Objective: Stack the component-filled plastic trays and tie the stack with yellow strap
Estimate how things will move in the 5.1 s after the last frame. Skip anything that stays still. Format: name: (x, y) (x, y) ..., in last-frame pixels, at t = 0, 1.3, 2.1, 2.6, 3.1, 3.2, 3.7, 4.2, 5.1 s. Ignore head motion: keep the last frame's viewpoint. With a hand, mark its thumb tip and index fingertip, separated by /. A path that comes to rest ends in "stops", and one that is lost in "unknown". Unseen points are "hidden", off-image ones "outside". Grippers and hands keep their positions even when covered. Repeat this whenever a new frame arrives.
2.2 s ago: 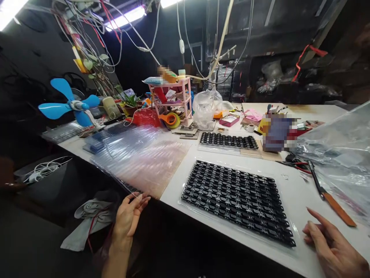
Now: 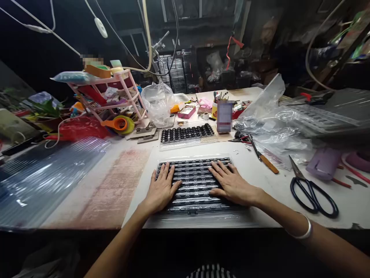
clear tray filled with black components: (195, 186) (195, 186) (196, 190) (194, 187) (194, 187) (194, 187) (194, 187) (194, 187) (176, 174)
clear ribbed plastic tray lid: (195, 184) (197, 181) (196, 188) (194, 185) (194, 185) (194, 185) (194, 185) (194, 185) (176, 172)
black pen: (254, 147) (254, 147) (254, 147) (254, 147) (254, 147) (254, 147) (254, 147) (258, 141) (265, 166)
left hand: (180, 181)/(174, 166) (131, 189)/(138, 180) (198, 184)/(193, 165) (175, 178)/(168, 164) (185, 191)/(185, 173) (189, 196)/(189, 175) (239, 205)/(236, 178) (253, 213)/(243, 188) (222, 193)/(222, 179)
right hand: (208, 188)/(207, 165) (267, 181)/(260, 177) (198, 186)/(199, 167) (212, 175)/(212, 163) (221, 190)/(217, 174) (219, 197)/(217, 176) (251, 147)/(253, 146) (260, 137)/(255, 138) (261, 160)/(257, 158)

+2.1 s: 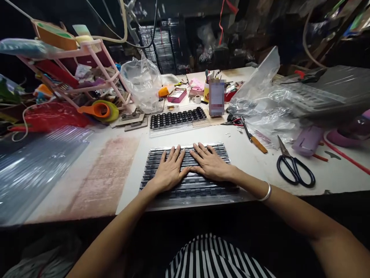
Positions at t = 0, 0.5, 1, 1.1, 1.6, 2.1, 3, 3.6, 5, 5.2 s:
clear tray filled with black components: (188, 175) (186, 171) (186, 171) (186, 171) (186, 171) (186, 171) (167, 160) (164, 166) (169, 158) (168, 161)
clear ribbed plastic tray lid: (188, 172) (186, 170) (186, 170) (186, 170) (186, 170) (186, 170) (167, 158) (165, 165) (170, 157) (169, 160)
black pen: (246, 129) (246, 129) (246, 129) (246, 129) (246, 129) (249, 123) (254, 147) (255, 144) (297, 177) (289, 168)
left hand: (190, 168)/(185, 151) (166, 164)/(158, 151) (177, 176)/(176, 159) (181, 181)/(180, 160) (229, 184)/(227, 160) (241, 190)/(233, 168) (213, 175)/(214, 162) (212, 173)/(213, 161) (230, 179)/(228, 164) (230, 178)/(229, 164)
right hand: (190, 170)/(190, 152) (204, 159)/(203, 147) (213, 172)/(209, 157) (211, 179)/(209, 160) (242, 130)/(244, 129) (251, 119)/(246, 120) (251, 142)/(248, 140) (254, 140)/(249, 137) (296, 169)/(297, 169) (283, 156)/(285, 157)

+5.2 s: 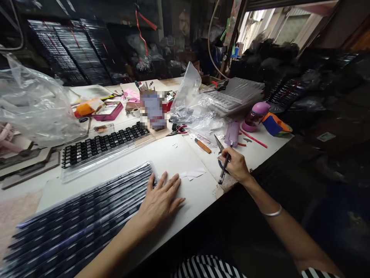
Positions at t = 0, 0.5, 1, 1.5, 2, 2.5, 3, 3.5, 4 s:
black pen: (225, 165) (211, 172) (208, 188) (200, 160) (204, 165) (198, 171) (195, 172) stops
small white paper label: (186, 175) (186, 175) (186, 175) (186, 175) (180, 177) (179, 180) stops
white paper slip: (197, 174) (197, 174) (195, 164) (194, 141) hidden hidden hidden hidden hidden
left hand: (182, 198)/(181, 180) (182, 199)/(181, 180) (178, 194)/(176, 177) (178, 195)/(175, 179) (184, 202)/(178, 183) (184, 209)/(179, 186) stops
right hand: (219, 156)/(220, 157) (199, 159)/(198, 158) (201, 177)/(197, 176) (197, 152)/(196, 153) (189, 169)/(186, 175) (179, 175)/(178, 172) (178, 180)/(182, 183) stops

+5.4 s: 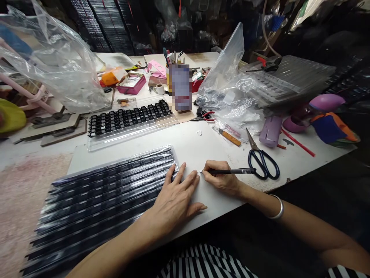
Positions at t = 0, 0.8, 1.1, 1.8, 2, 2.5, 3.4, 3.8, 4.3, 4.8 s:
right hand: (205, 171)/(209, 177) (206, 169)/(209, 174) (208, 169)/(209, 169) (207, 171)/(212, 176) (207, 171)/(213, 176) (207, 171)/(212, 176) (208, 169)/(213, 175) stops

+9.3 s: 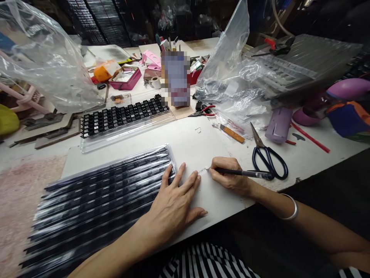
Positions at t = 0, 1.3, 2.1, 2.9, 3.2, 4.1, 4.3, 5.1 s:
black pen: (240, 172) (232, 179) (233, 178) (236, 176) (234, 177) (236, 176) (235, 171) (236, 175)
left hand: (207, 212)/(202, 178) (207, 219)/(198, 188) (208, 219)/(198, 189) unknown
right hand: (211, 170)/(218, 176) (205, 176)/(213, 183) (205, 176)/(212, 183) (206, 175)/(213, 182) (205, 174)/(211, 182) (206, 174)/(212, 181) stops

